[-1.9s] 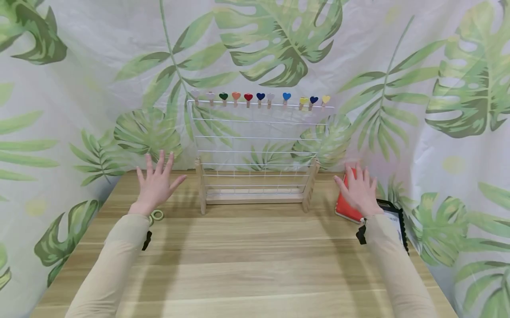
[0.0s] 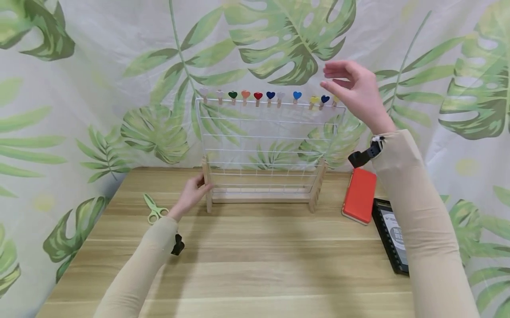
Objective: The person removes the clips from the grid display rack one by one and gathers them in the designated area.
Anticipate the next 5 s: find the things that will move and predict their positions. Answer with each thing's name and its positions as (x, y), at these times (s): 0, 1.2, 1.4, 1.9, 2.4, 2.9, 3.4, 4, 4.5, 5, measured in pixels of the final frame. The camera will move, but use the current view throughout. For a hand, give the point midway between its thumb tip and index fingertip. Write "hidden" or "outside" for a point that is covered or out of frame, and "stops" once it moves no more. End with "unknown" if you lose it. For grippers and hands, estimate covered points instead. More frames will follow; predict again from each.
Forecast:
white heart clip: (205, 95) (205, 95) (205, 95) (204, 98) (205, 98) (205, 98) (204, 97) (224, 150) (225, 203) (224, 227)
right hand: (312, 77) (208, 83) (200, 85) (193, 93) (193, 91) (194, 89) (194, 91) (214, 147) (215, 200) (215, 221)

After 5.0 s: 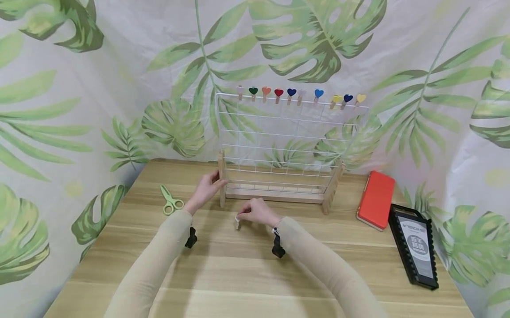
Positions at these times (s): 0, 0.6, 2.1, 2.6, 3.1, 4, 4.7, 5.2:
white heart clip: (241, 92) (241, 92) (241, 92) (240, 93) (241, 90) (252, 120) (249, 200) (249, 222)
right hand: (229, 216) (228, 217) (232, 84) (231, 90) (231, 84) (242, 117) (240, 196) (240, 216)

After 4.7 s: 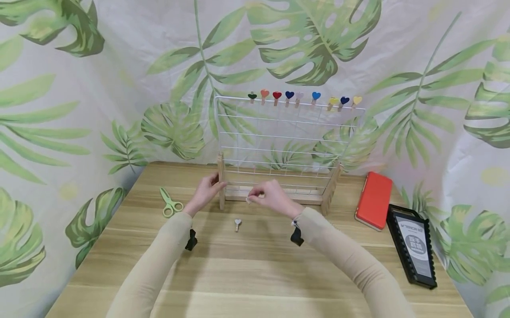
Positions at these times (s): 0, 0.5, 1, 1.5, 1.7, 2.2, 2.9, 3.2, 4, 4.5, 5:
white heart clip: (249, 201) (249, 224) stops
green heart clip: (252, 97) (252, 97) (252, 97) (252, 97) (252, 97) (252, 97) (252, 97) (252, 97) (252, 96) (251, 92) (253, 116)
right hand: (239, 198) (240, 217) (239, 219) (238, 219) (239, 219) (243, 191) (246, 95) (243, 95) (242, 93) (240, 88) (245, 111)

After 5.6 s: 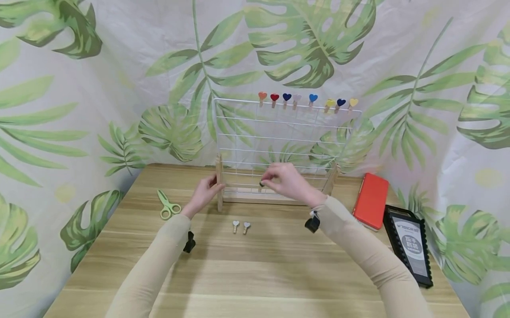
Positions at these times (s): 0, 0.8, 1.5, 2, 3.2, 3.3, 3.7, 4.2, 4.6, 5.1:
green heart clip: (261, 185) (257, 226) stops
right hand: (253, 182) (247, 220) (245, 220) (246, 216) (263, 92) (260, 89) (253, 92) (251, 95) (251, 93) (255, 98)

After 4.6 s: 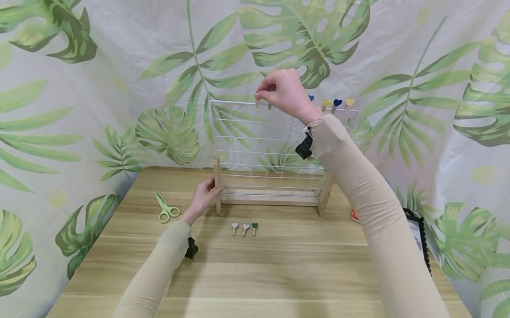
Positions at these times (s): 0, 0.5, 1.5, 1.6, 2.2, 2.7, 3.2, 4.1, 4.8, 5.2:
orange heart clip: (258, 101) (259, 103) (267, 210) (266, 218) (266, 227) stops
right hand: (247, 95) (250, 100) (258, 207) (256, 213) (256, 222) (256, 222) (256, 222) (267, 131) (261, 99) (259, 99)

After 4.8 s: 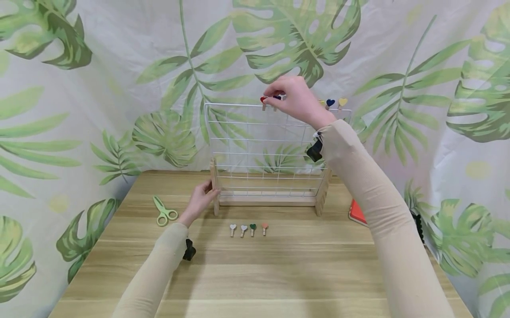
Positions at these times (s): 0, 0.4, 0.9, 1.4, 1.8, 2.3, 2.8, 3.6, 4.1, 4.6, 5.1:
red heart clip: (264, 102) (264, 103) (264, 103) (266, 115) (273, 167) (273, 218) (274, 228) stops
right hand: (254, 101) (253, 101) (253, 97) (257, 112) (263, 165) (262, 214) (263, 223) (263, 223) (270, 187) (275, 102) (266, 100)

